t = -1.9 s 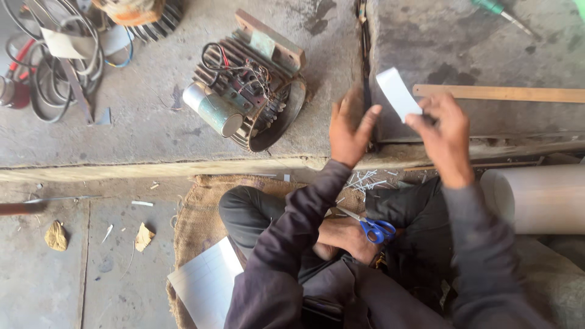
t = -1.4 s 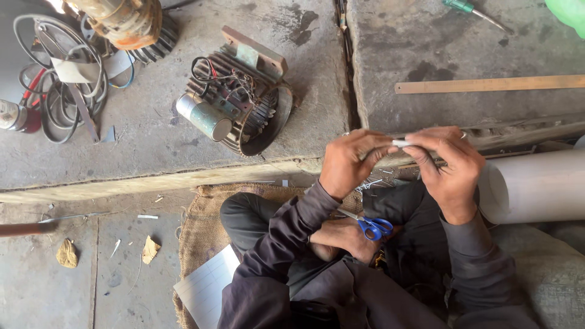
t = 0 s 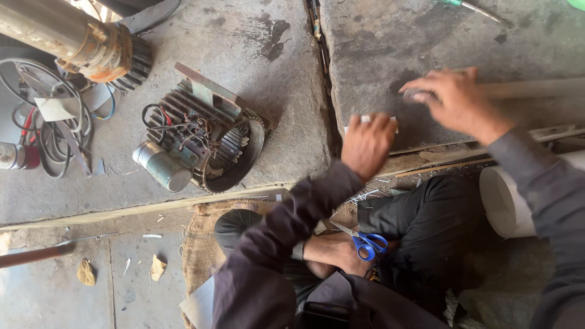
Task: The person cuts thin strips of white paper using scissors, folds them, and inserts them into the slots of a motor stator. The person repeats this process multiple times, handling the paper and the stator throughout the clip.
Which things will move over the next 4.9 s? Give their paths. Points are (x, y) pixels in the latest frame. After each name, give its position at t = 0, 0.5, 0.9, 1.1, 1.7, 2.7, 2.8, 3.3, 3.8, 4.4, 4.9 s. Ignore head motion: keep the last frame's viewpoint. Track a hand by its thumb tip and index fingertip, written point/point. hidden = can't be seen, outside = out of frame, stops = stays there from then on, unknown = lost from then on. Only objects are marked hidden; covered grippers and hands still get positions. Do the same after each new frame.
white paper strip: (370, 124) (372, 130) (377, 135) (376, 134) (374, 132) (381, 207) (371, 216) (319, 236) (297, 240) (285, 177) (277, 135)
long metal ruler: (503, 90) (491, 118) (480, 116) (478, 114) (479, 105) (423, 123) (423, 123) (423, 123) (423, 123) hidden hidden
left hand: (389, 134)/(391, 123) (410, 168)/(396, 131) (410, 167)/(397, 135) (411, 165)/(397, 133) (384, 156)/(388, 128) (367, 190)/(368, 180) (357, 202)/(360, 192) (320, 241)/(317, 213) (287, 241)/(287, 223) (258, 243)/(259, 230) (261, 238)/(266, 225)
right hand: (406, 99)/(397, 86) (403, 125)/(398, 115) (400, 118)/(394, 109) (398, 114)/(395, 106) (403, 126)/(398, 120) (395, 180)/(397, 171) (380, 200)/(384, 191) (318, 244)/(324, 239) (282, 246)/(283, 229) (268, 138)/(260, 136) (264, 137)/(267, 130)

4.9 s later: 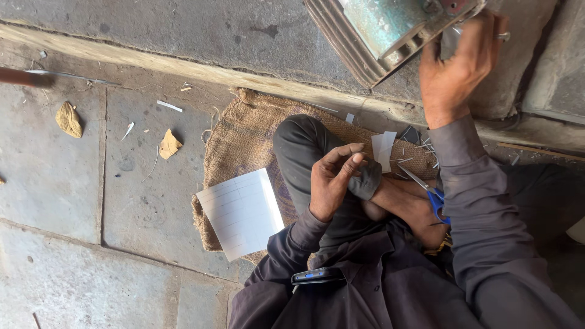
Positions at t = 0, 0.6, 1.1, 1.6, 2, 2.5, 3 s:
white paper strip: (457, 30) (446, 37) (436, 71) (406, 147) (411, 157) (450, 59) hidden
left hand: (358, 159)/(361, 145) (360, 166)/(364, 153) (360, 165)/(363, 152) (395, 155)/(390, 135) (396, 156)/(396, 144) (393, 153)/(397, 134) (368, 158)/(375, 145)
right hand: (429, 25)/(450, 15) (429, 52)/(460, 23) (448, 85)/(471, 61) (415, 142)/(413, 130) (403, 172)/(407, 145) (448, 75)/(456, 63) (448, 23)/(452, 10)

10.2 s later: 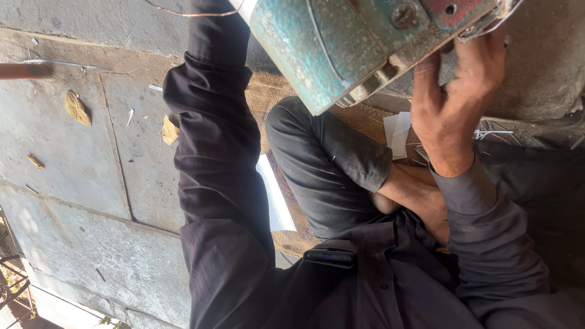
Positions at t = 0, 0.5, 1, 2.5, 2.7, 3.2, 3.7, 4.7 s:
blue-handled scissors: hidden hidden hidden hidden hidden (458, 191) (458, 191) (470, 185)
white paper strip: hidden hidden hidden (398, 150) (394, 151) (437, 139) (388, 177) (371, 186)
right hand: (417, 43)/(434, 12) (424, 42)/outside (461, 82)/(520, 42) (399, 118)/(401, 106) (379, 112)/(384, 111) (458, 152)/(462, 150) (544, 202)/(545, 183) (468, 204)/(461, 182)

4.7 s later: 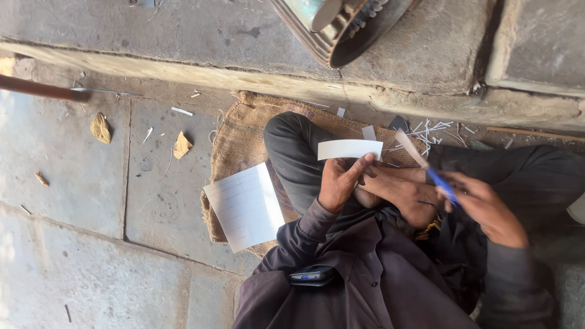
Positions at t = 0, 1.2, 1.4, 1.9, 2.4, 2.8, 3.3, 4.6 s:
blue-handled scissors: (433, 175) (447, 142) (415, 181) (417, 174) (418, 174) (418, 174) (420, 175) (529, 175)
white paper strip: (350, 149) (375, 136) (377, 131) (393, 132) (393, 132) (393, 132) (396, 133) (358, 124)
left hand: (369, 156)/(373, 155) (395, 146)/(398, 138) (398, 141)/(403, 133) (410, 142)/(414, 137) (412, 142)/(415, 136) (411, 143)/(413, 136) (414, 145)/(417, 138) (380, 136)/(382, 128)
right hand: (434, 191)/(428, 178) (431, 169)/(433, 140) (410, 213)/(413, 174) (412, 210)/(399, 174) (404, 200)/(405, 174) (403, 200)/(410, 171) (405, 200)/(410, 174) (485, 198)/(508, 169)

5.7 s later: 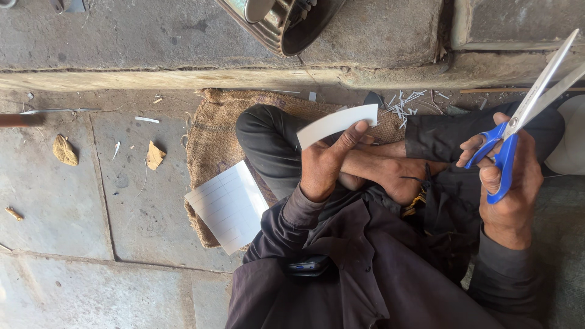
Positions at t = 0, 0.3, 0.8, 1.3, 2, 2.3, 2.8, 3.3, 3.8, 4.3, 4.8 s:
blue-handled scissors: (508, 130) (493, 132) (400, 155) (398, 155) (399, 154) (400, 156) (431, 132) (438, 104) (422, 117) (396, 150) (396, 149)
white paper strip: (337, 122) (339, 120) (360, 119) (364, 116) (367, 117) (368, 116) (372, 117) (407, 101) (385, 82) (392, 85) (394, 86)
left hand: (360, 128)/(363, 122) (365, 128)/(366, 120) (382, 127)/(385, 119) (387, 124)/(389, 119) (389, 125)/(387, 118) (389, 125)/(386, 116) (390, 135)/(393, 120) (368, 127)/(384, 123) (376, 120)/(381, 120) (381, 119)/(387, 122) (383, 120)/(388, 122)
right hand: (483, 163)/(498, 129) (472, 170)/(482, 127) (394, 186)/(389, 148) (391, 185)/(386, 149) (390, 182)/(389, 148) (389, 179)/(389, 151) (404, 161)/(422, 130) (405, 132)/(421, 100) (425, 154)/(408, 110) (387, 179)/(386, 143) (386, 178)/(387, 144)

